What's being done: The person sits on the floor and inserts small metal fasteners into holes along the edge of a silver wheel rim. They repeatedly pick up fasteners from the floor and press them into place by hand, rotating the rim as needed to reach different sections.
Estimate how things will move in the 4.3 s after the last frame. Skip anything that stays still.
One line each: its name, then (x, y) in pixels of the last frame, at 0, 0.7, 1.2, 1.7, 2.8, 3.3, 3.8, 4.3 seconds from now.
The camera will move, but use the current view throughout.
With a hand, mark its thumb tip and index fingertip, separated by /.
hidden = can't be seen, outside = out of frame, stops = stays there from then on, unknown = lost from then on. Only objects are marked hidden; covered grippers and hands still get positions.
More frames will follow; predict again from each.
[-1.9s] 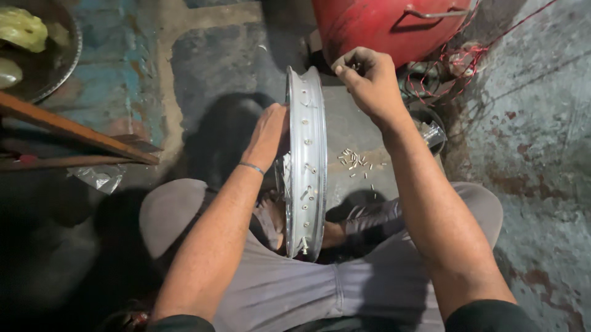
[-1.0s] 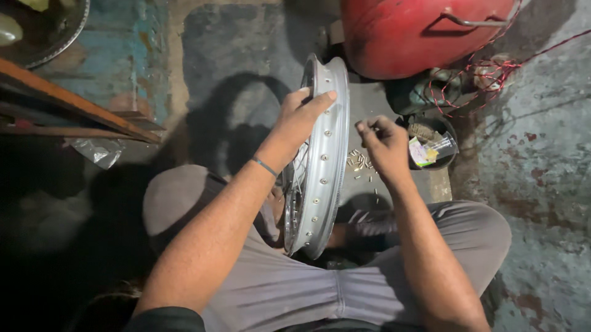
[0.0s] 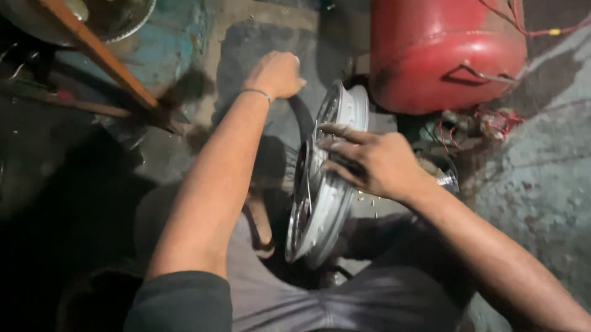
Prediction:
silver spoked wheel rim: (325, 175) (363, 167) (362, 172) (352, 175) (356, 160) (364, 151) (352, 161) (337, 170)
right hand: (334, 165)/(332, 147) (414, 162)/(424, 161) (416, 160)/(423, 150) (387, 135)/(392, 115) (405, 124)/(411, 127) (368, 181)/(376, 178) (328, 231)/(331, 222) (327, 244)/(342, 239)

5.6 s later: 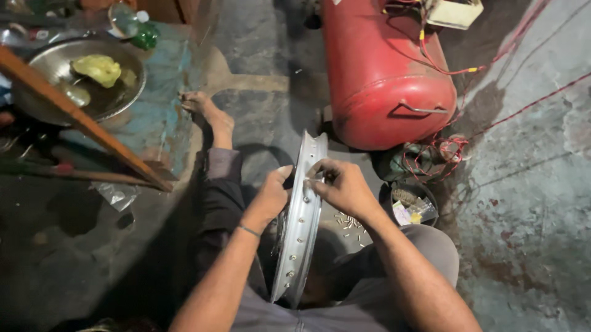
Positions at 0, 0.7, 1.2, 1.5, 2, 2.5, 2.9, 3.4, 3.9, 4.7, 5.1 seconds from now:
silver spoked wheel rim: (300, 219) (305, 215) (334, 185) (324, 195) (304, 214) stops
left hand: (306, 187)/(308, 175) (321, 182)/(325, 172) (353, 158)/(356, 146) (344, 167)/(346, 155) (320, 185)/(321, 176) (310, 186)/(315, 178) (309, 191)/(312, 180) (307, 194)/(310, 182) (304, 194)/(307, 181) (302, 193)/(304, 180) (303, 198)/(305, 183)
right hand: (311, 184)/(313, 177) (332, 175)/(331, 170) (367, 150)/(370, 150) (354, 160)/(353, 157) (320, 183)/(321, 175) (313, 183)/(315, 177) (313, 182)/(314, 178) (312, 186)/(315, 180) stops

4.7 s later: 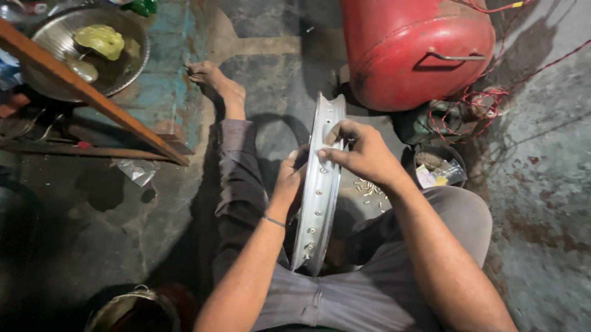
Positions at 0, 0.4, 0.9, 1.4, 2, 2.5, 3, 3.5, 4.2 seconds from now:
silver spoked wheel rim: (318, 184) (318, 184) (317, 184) (321, 185) (323, 166) (316, 177) (312, 178) (308, 178) (315, 180)
left hand: (314, 162)/(316, 148) (316, 167)/(318, 152) (318, 164)/(323, 153) (311, 156)/(317, 149) (312, 170)/(319, 161) (312, 160)/(317, 154) (309, 165)/(313, 150) (305, 162)/(308, 148) (300, 152)/(304, 141)
right hand: (327, 157)/(329, 149) (325, 156)/(328, 146) (326, 155)/(327, 147) (342, 133)/(348, 131) (378, 189)/(386, 185) (355, 160)/(363, 149) (319, 166)/(329, 148) (320, 162)/(324, 151) (320, 159)/(326, 150)

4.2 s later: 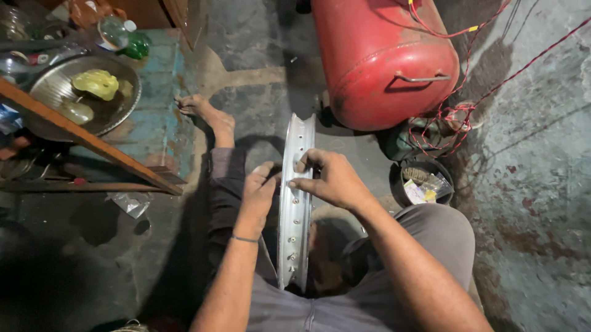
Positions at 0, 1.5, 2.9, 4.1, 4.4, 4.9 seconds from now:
small metal spoke nipple: (293, 181) (296, 169) stops
left hand: (281, 176)/(285, 166) (300, 179)/(293, 171) stops
right hand: (296, 183)/(302, 174) (302, 166)/(303, 166) stops

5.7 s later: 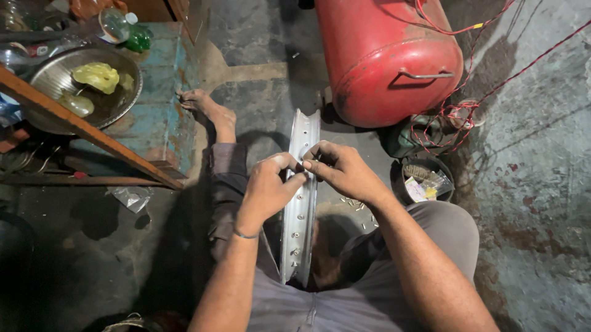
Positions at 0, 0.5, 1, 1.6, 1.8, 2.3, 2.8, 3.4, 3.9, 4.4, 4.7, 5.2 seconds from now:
silver spoked wheel rim: (299, 198) (299, 197) (299, 196) (299, 197) (300, 196) (301, 186) (305, 185) (307, 179) (303, 174) (295, 191) (299, 205) (297, 204)
left hand: (302, 175)/(298, 166) (303, 175)/(301, 166) (303, 176)/(299, 167) (301, 173)/(297, 166) (299, 161)/(296, 162) (283, 179)/(287, 164) (288, 190)/(294, 181) (310, 190)/(304, 185) (305, 193)/(305, 178) (300, 207)/(300, 195) (279, 178)/(282, 169) (286, 172)/(293, 158)
right hand: (305, 166)/(307, 164) (305, 166)/(307, 163) (305, 166)/(307, 162) (305, 166)/(307, 163) (307, 171)/(310, 159) (339, 165)/(345, 162) (372, 198)/(373, 198) (310, 169)/(310, 175) (307, 184)/(311, 185) (306, 264)/(314, 261) (310, 257)/(312, 247) (317, 186)/(322, 172)

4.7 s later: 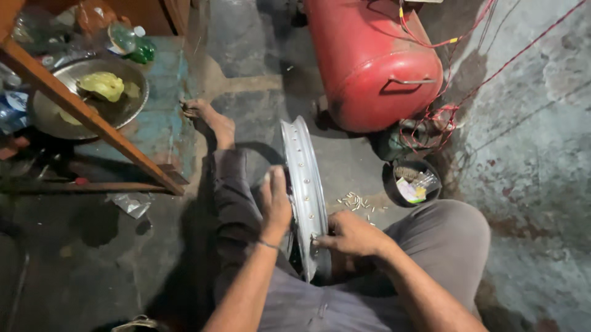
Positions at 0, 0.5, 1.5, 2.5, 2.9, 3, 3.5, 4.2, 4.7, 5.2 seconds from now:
small metal spoke nipple: hidden hidden hidden hidden hidden hidden (360, 168) (302, 157) hidden hidden
left hand: (286, 174)/(288, 167) (293, 168)/(299, 156) (301, 156)/(302, 148) (310, 168)/(311, 166) (290, 166)/(297, 162) (294, 170)/(298, 162) (293, 162)/(299, 156) (292, 159)/(298, 154) (290, 161)/(297, 159) (283, 159)/(296, 158)
right hand: (319, 245)/(318, 237) (326, 175)/(329, 164) (310, 150)/(309, 138) (313, 154)/(308, 153) (317, 169)/(315, 169) (330, 179)/(328, 180) (360, 171)/(366, 165) (302, 160)/(311, 146) (320, 141)/(324, 139) (337, 127)/(336, 139)

